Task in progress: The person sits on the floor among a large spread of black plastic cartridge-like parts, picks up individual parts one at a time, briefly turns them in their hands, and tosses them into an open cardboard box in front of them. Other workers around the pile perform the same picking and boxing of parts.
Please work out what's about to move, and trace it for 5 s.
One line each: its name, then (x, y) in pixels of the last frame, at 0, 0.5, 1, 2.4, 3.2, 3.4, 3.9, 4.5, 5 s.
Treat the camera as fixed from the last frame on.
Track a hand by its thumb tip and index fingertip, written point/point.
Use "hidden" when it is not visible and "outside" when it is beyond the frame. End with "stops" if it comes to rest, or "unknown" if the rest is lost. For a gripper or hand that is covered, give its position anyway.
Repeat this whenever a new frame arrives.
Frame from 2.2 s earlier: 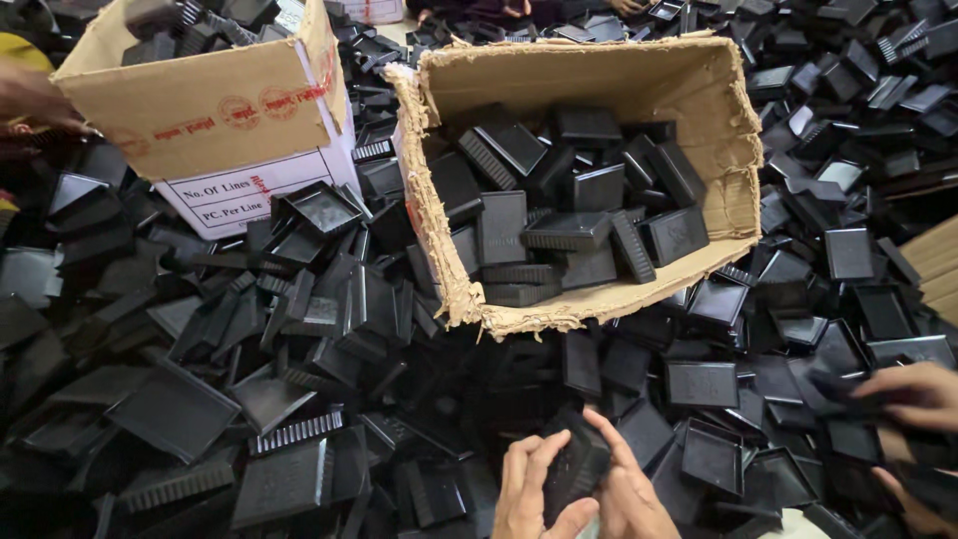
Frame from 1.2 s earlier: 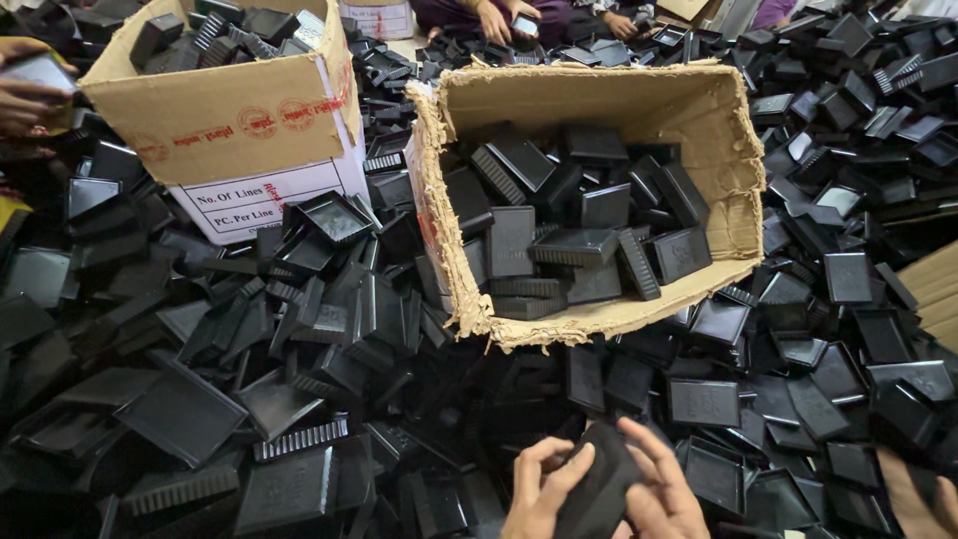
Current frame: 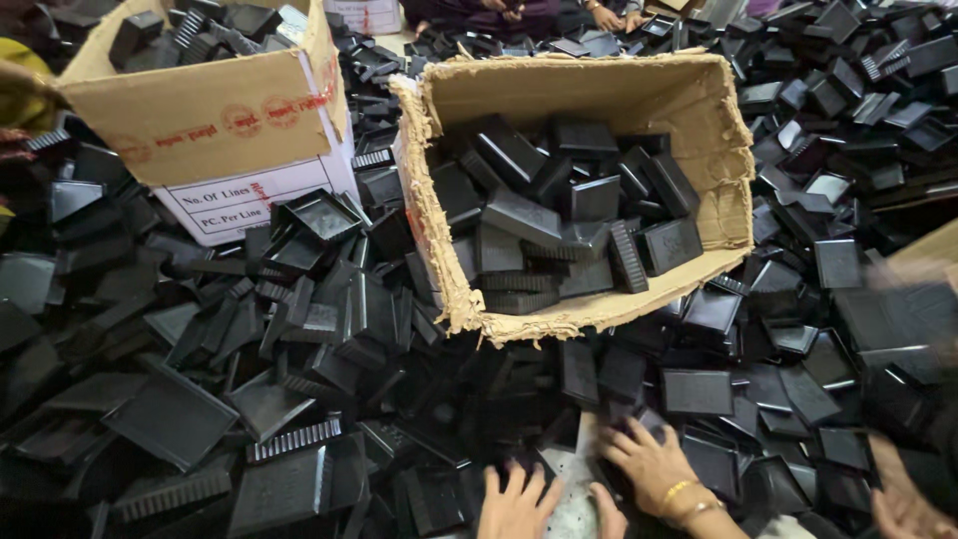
black plastic case: hidden (577, 454) (365, 410) (580, 458) (555, 177) stops
black plastic case: hidden hidden hidden hidden hidden hidden (550, 440) (567, 470) (575, 483)
left hand: (558, 501)/(568, 466) (604, 507)/(574, 430) (407, 435)/(342, 409) (577, 523)/(544, 446) (486, 484)/(470, 464) (469, 466)/(451, 430) (507, 467)/(506, 433) (570, 527)/(562, 466) outside/(576, 476)
right hand: (637, 484)/(601, 444) (595, 445)/(589, 438) (409, 339)/(455, 293) (611, 463)/(615, 405) (524, 472)/(511, 415) (522, 477)/(545, 422) (592, 500)/(605, 466) (613, 501)/(596, 423) (609, 525)/(594, 433)

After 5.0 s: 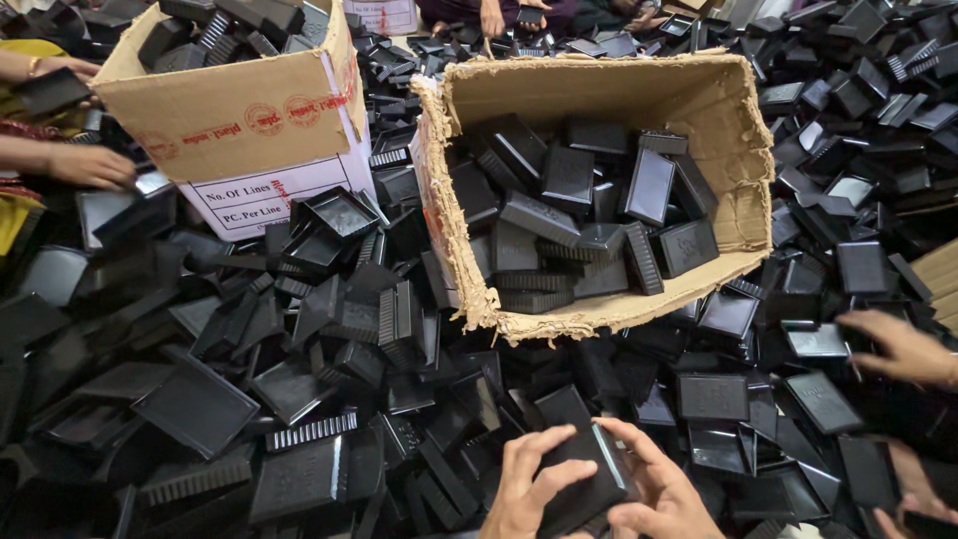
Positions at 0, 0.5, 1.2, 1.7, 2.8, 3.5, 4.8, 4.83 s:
black plastic case: (584, 476) (584, 453) (555, 130) (555, 130) hidden hidden hidden hidden
black plastic case: hidden hidden hidden hidden (655, 504) (601, 537) (596, 150) (586, 160)
left hand: (592, 528)/(585, 466) (562, 480)/(543, 444) (547, 514)/(527, 453) (498, 467)/(468, 452) (428, 392)/(399, 327) outside/(597, 518) (535, 474)/(529, 454) (539, 477)/(534, 457)
right hand: (617, 516)/(603, 428) (606, 467)/(599, 423) (585, 510)/(594, 453) (624, 472)/(642, 418) (665, 500)/(656, 472) outside/(639, 480) (647, 396)/(653, 386) (622, 444)/(628, 409)

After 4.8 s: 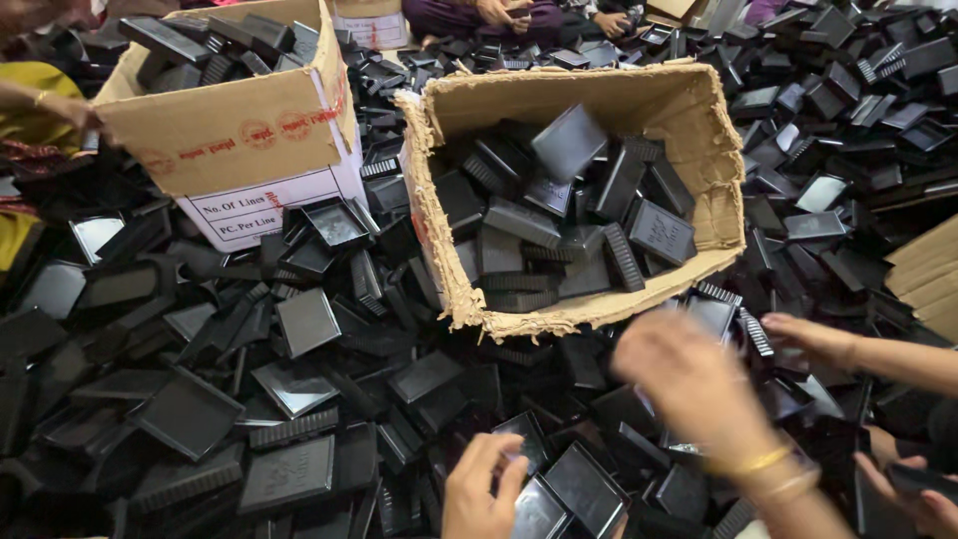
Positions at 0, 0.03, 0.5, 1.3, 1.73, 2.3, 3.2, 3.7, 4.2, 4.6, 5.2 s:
black plastic case: hidden hidden (564, 474) (583, 484) (592, 485) (597, 460) (548, 223) stops
black plastic case: hidden hidden hidden hidden hidden hidden (533, 440) (549, 486) (560, 473) (574, 467) (570, 142)
left hand: (522, 458)/(516, 439) (526, 460)/(521, 442) (569, 499)/(546, 438) (582, 507)/(565, 453) (601, 514)/(586, 466) (568, 491)/(553, 448) (407, 457)/(401, 387) (515, 530)/(508, 474) (524, 529)/(525, 467) (536, 512)/(536, 456) (364, 397)/(341, 369)
right hand: (625, 374)/(630, 364) (604, 424)/(610, 390) (580, 499)/(596, 425) (630, 472)/(621, 428) (629, 497)/(608, 430) (632, 460)/(619, 417) (578, 497)/(542, 457) (592, 528)/(561, 462) (596, 507)/(613, 420) (608, 477)/(621, 419) (638, 228)/(661, 183)

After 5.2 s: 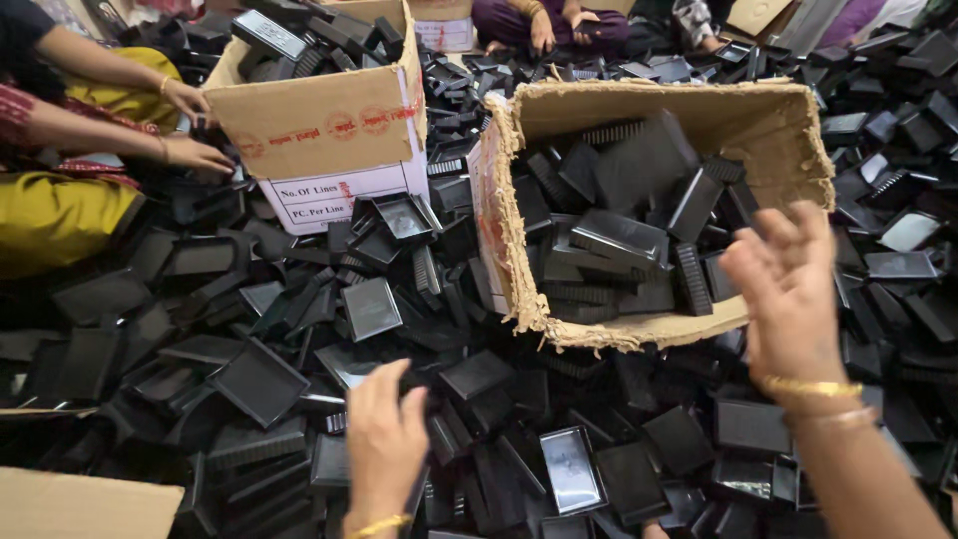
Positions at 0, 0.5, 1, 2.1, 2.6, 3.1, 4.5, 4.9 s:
black plastic case: (644, 162) (622, 156) stops
black plastic case: hidden (374, 373) (379, 382) (640, 500) (637, 501) (619, 472) (601, 220) (601, 220)
black plastic case: hidden hidden hidden hidden hidden hidden (616, 465) (636, 534)
left hand: (422, 391)/(403, 361) (416, 430)/(399, 409) (418, 405)/(378, 361) outside/(622, 490) outside/(633, 499) (591, 501)/(577, 444) (598, 501)/(570, 459) outside/(635, 532)
right hand: (720, 256)/(747, 213) (548, 508)/(563, 460) (578, 536)/(575, 520) outside/(687, 453) (680, 538)/(699, 459) (669, 475)/(662, 438) outside/(677, 476) outside/(674, 483)

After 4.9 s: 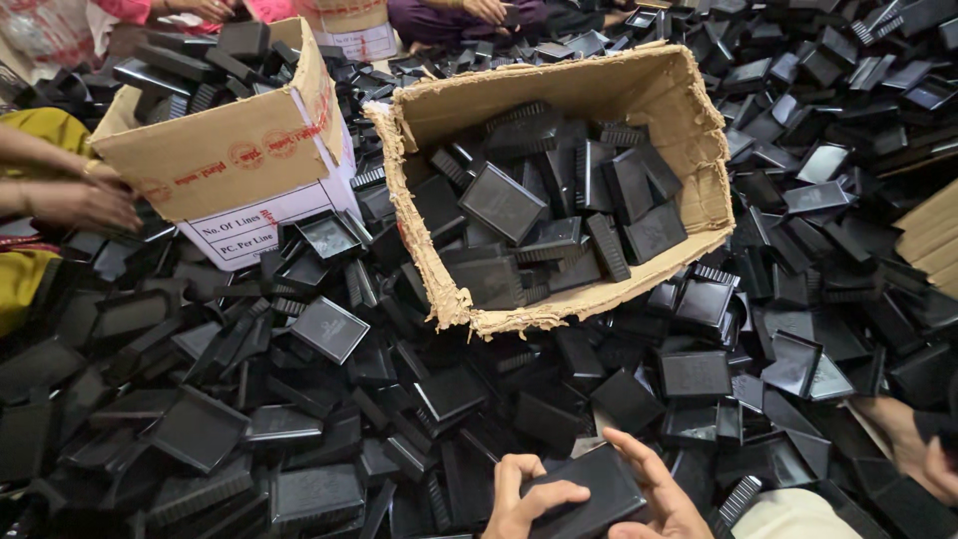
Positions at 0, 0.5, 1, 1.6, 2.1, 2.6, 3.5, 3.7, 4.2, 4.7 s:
black plastic case: (584, 494) (582, 488) (580, 483) (582, 487) (576, 486) (590, 489) (591, 245) (579, 226) stops
left hand: (575, 526)/(575, 492) (572, 518)/(567, 487) (559, 515)/(548, 475) (538, 522)/(547, 479) (534, 517)/(549, 485) (559, 506)/(571, 475) (489, 457)/(475, 429) (504, 457)/(501, 443) (524, 454)/(538, 424) (576, 418)/(587, 399)
right hand: (609, 534)/(614, 439) (616, 519)/(619, 433) (609, 488)/(604, 432) (608, 530)/(631, 430) (644, 483)/(628, 424) (609, 517)/(631, 442) (713, 245)/(693, 234) (593, 376)/(592, 366) (595, 487)/(603, 465) (760, 474)/(726, 443)

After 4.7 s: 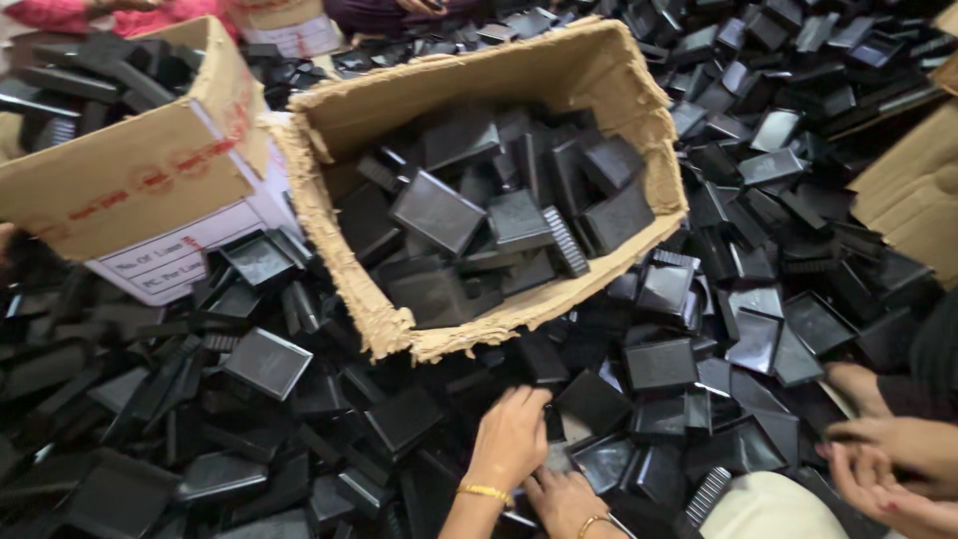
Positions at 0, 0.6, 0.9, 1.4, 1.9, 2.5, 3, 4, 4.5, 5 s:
black plastic case: hidden (661, 502) (615, 509) (611, 517) (615, 520) (493, 155) (476, 150) stops
black plastic case: hidden hidden hidden hidden hidden hidden hidden (446, 483) outside outside
left hand: (541, 422)/(551, 401) (598, 480)/(597, 414) outside/(615, 529) outside (589, 536)/(570, 498) (423, 318)/(400, 291) (361, 348)/(358, 321) (424, 496)/(419, 455) outside outside
right hand: (732, 458)/(696, 430) (924, 457)/(850, 435) (945, 450)/(867, 426) (947, 429)/(874, 399) (942, 417)/(899, 404) (575, 510)/(566, 463) (550, 484)/(547, 457) (628, 493)/(632, 497) (610, 518)/(601, 471) (616, 538)/(597, 473)

